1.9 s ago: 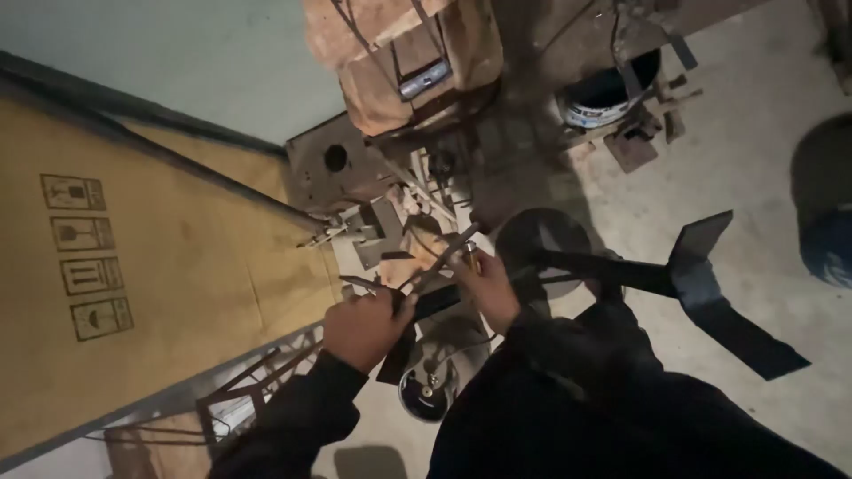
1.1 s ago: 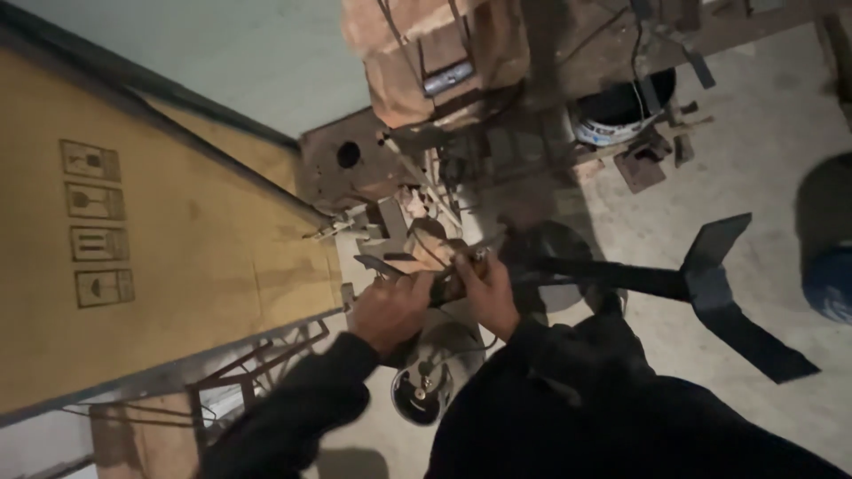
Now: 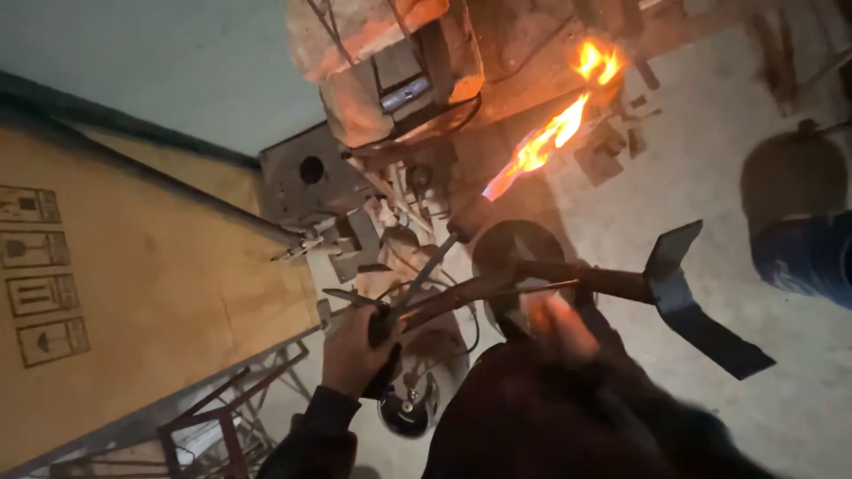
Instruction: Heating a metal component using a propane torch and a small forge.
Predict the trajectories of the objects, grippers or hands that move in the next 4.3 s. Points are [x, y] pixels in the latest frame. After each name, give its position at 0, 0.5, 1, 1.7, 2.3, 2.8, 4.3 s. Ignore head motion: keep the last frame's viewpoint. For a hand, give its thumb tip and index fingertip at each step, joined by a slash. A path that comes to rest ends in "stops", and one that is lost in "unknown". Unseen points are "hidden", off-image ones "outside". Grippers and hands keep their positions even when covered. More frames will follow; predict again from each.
propane torch with yellow handle: [421, 277] [427, 274] [409, 276] [411, 278] [401, 270] [386, 280] [417, 251]
black metal stand with forked ends: [526, 273] [526, 273] [526, 273] [526, 273] [514, 282] [485, 266] [499, 201]
small yellow lighter: [492, 253] [481, 302] [428, 258] [429, 245] hidden hidden hidden
left hand: [401, 330]/[377, 307] [409, 328]/[389, 306] [409, 328]/[391, 303] [427, 337]/[384, 304] [402, 338]/[373, 337] [394, 353]/[371, 334] [434, 317]/[421, 310]
right hand: [553, 298]/[537, 314] [477, 315]/[488, 322] [405, 263]/[411, 280] [410, 248]/[420, 263] [829, 292]/[802, 299] [755, 183]/[739, 191] [749, 30]/[724, 53]

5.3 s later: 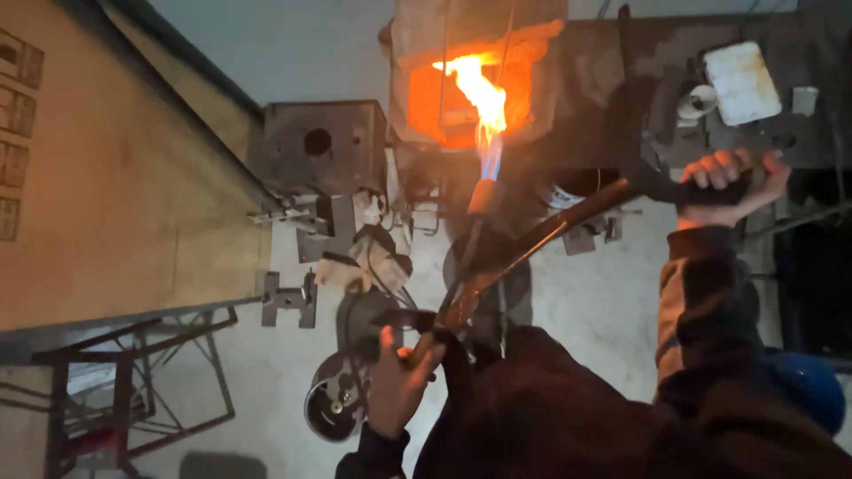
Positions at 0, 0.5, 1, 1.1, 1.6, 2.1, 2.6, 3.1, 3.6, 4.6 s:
propane torch with yellow handle: [458, 282] [448, 269] [441, 269] [437, 264] [451, 275] [450, 275] [432, 270] [448, 277] [449, 271] [445, 266]
black metal stand with forked ends: [535, 239] [532, 223] [517, 211] stops
small yellow lighter: hidden hidden hidden hidden hidden [488, 247] [450, 235] [471, 240] [462, 234] [460, 238]
left hand: [439, 353]/[393, 326] [450, 354]/[423, 324] [446, 349]/[428, 343] [447, 346]/[424, 343] [446, 361]/[417, 341] [438, 362]/[431, 365] [441, 345]/[425, 346] [444, 355]/[416, 345] [457, 309]/[432, 312] [425, 311]/[428, 306]
right hand: [775, 159]/[748, 171] [740, 98]/[728, 107] [721, 74]/[698, 91] [718, 79]/[691, 91] [720, 128]/[713, 129] [474, 253]/[472, 257] [431, 240]/[445, 260] [455, 244]/[450, 255] [440, 240]/[459, 264] [438, 240]/[452, 262]

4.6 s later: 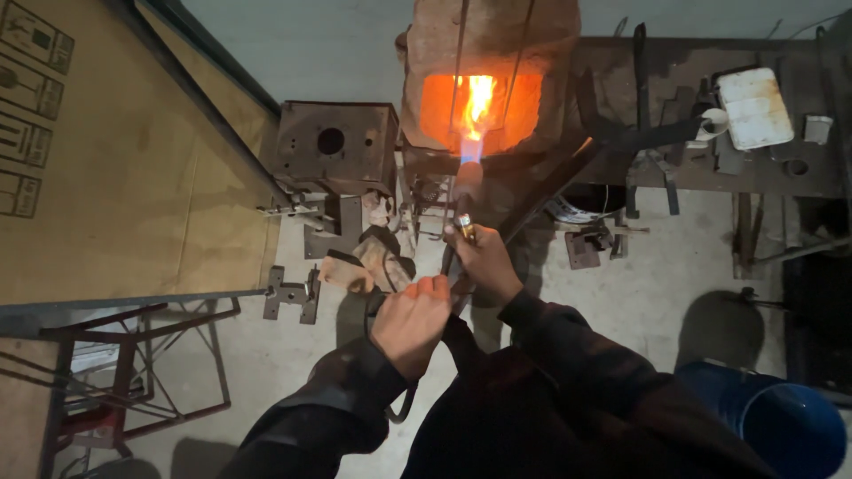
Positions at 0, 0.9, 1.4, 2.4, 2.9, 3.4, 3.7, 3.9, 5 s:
propane torch with yellow handle: [451, 255] [446, 264] [444, 257] [452, 264] [439, 242] [450, 223] [439, 220] stops
black metal stand with forked ends: [530, 204] [530, 204] [530, 204] [530, 204] [513, 209] [529, 205] [532, 199] stops
small yellow lighter: [467, 230] [469, 230] [470, 232] [744, 176] [733, 144] [736, 161] [732, 159] [688, 176] [478, 257]
left hand: [430, 297]/[434, 292] [427, 350]/[405, 339] [431, 327]/[427, 342] [439, 338]/[436, 346] [428, 312]/[424, 319] [425, 286]/[415, 301] [425, 282]/[426, 294] [419, 281]/[424, 293] [424, 284]/[422, 280]
right hand: [446, 231]/[459, 254] [451, 232]/[456, 251] [453, 234]/[464, 255] [735, 165]/[738, 151] [704, 138]/[704, 120] [727, 166]/[734, 142] [725, 165]/[732, 135] [731, 164]/[745, 168] [478, 263]/[470, 244]

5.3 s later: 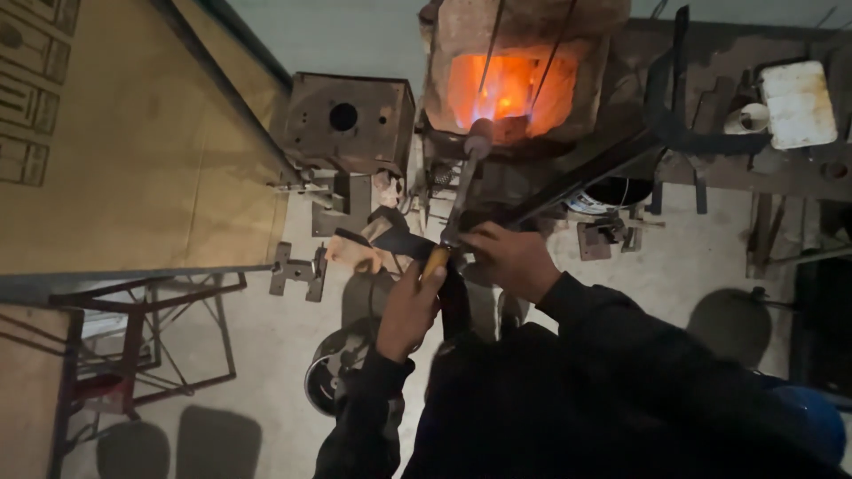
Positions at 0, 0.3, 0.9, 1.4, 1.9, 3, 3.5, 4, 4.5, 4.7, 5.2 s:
propane torch with yellow handle: [457, 208] [460, 205] [458, 203] [462, 204] [461, 202] [457, 204] [466, 186] [469, 178] [469, 167] [469, 165] [474, 189]
small yellow lighter: [471, 257] [465, 260] [462, 259] [474, 262] [486, 266] [440, 264] [395, 230] [390, 219] hidden hidden hidden
left hand: [440, 271]/[436, 271] [439, 270]/[441, 273] [442, 269]/[441, 277] [439, 265]/[443, 274] [443, 268]/[442, 271] [443, 274]/[435, 265] [436, 274]/[430, 254] [440, 284]/[434, 266] [443, 278]/[434, 266] [447, 271]/[434, 285] [447, 278]/[418, 277]
right hand: [472, 260]/[463, 240] [461, 260]/[469, 248] [463, 255]/[464, 244] [458, 259]/[468, 258] [486, 275]/[473, 254] [454, 265]/[427, 227] [406, 229]/[408, 215] [411, 225]/[414, 216] [397, 233]/[401, 226] [396, 231]/[401, 226] [396, 215]/[405, 210]

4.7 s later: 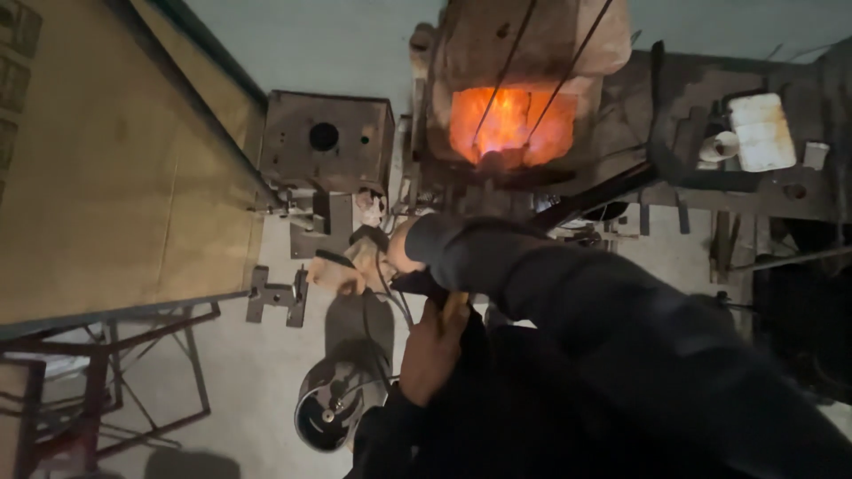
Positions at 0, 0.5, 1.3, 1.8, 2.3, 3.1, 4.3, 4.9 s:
propane torch with yellow handle: [479, 204] [482, 225] [473, 249] [481, 251] [490, 284] [506, 293] [477, 280] [484, 275]
black metal stand with forked ends: [562, 210] [562, 210] [563, 213] [573, 219] [562, 232] [571, 230] [558, 237] [574, 252]
small yellow lighter: hidden hidden [501, 340] [495, 353] [517, 381] [529, 382] [790, 180] [791, 231]
left hand: [463, 311]/[447, 321] [461, 315]/[428, 313] [457, 326]/[432, 328] [458, 336]/[449, 345] [476, 374]/[454, 351] [470, 372]/[445, 360] [483, 371]/[475, 381] [483, 354]/[467, 356]
right hand: [402, 266]/[406, 260] [407, 254]/[415, 248] [485, 357]/[484, 344] [488, 374]/[484, 377] [514, 413]/[502, 410] [500, 411]/[496, 366] [754, 179]/[771, 155] [760, 236]/[778, 218]

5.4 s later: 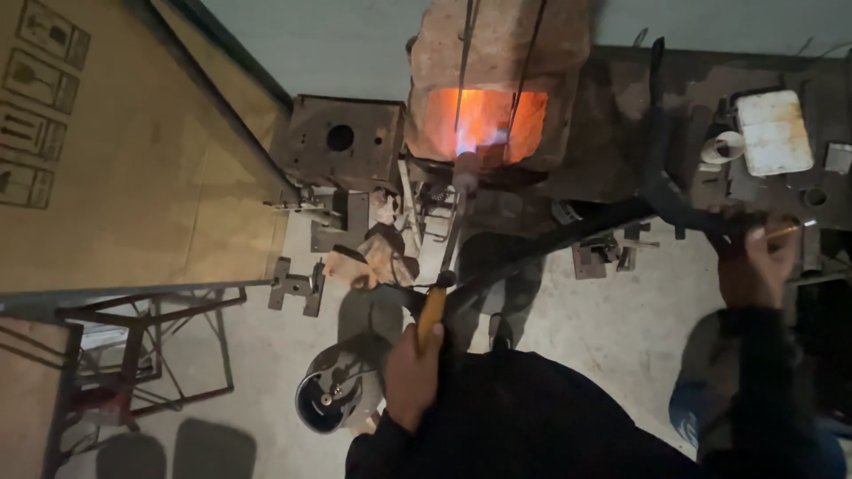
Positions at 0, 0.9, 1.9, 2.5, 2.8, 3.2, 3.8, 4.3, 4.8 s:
propane torch with yellow handle: [447, 253] [428, 235] [432, 241] [428, 244] stops
black metal stand with forked ends: [543, 245] [529, 242] [523, 248] stops
small yellow lighter: [785, 232] [780, 274] [650, 412] [622, 404] [626, 380] [619, 371] [431, 278] stops
left hand: [439, 330]/[426, 341] [406, 310]/[397, 314] [406, 314]/[397, 323] [394, 328]/[383, 331] [393, 329]/[387, 330] [391, 327]/[384, 337] [392, 321]/[385, 319] [394, 321]/[388, 326] [394, 321]/[387, 327]
right hand: [752, 230]/[774, 207] [756, 266]/[760, 257] [649, 394]/[645, 410] [620, 377]/[618, 384] [613, 380]/[615, 379] [606, 367]/[616, 371] [407, 286]/[413, 259] stops

